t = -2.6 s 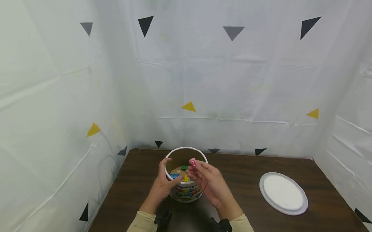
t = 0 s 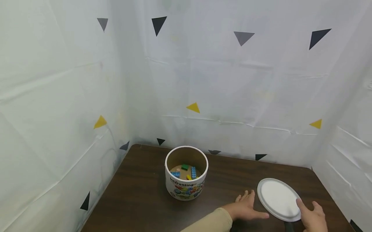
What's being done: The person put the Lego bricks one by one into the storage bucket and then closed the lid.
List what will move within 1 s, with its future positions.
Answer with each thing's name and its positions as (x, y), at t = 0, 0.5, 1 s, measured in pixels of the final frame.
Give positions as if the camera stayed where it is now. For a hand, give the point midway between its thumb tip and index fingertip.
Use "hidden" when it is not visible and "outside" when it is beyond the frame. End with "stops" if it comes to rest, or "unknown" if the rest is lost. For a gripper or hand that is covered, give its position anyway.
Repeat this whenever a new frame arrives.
round white bucket lid: (280, 199) (278, 200) (267, 196)

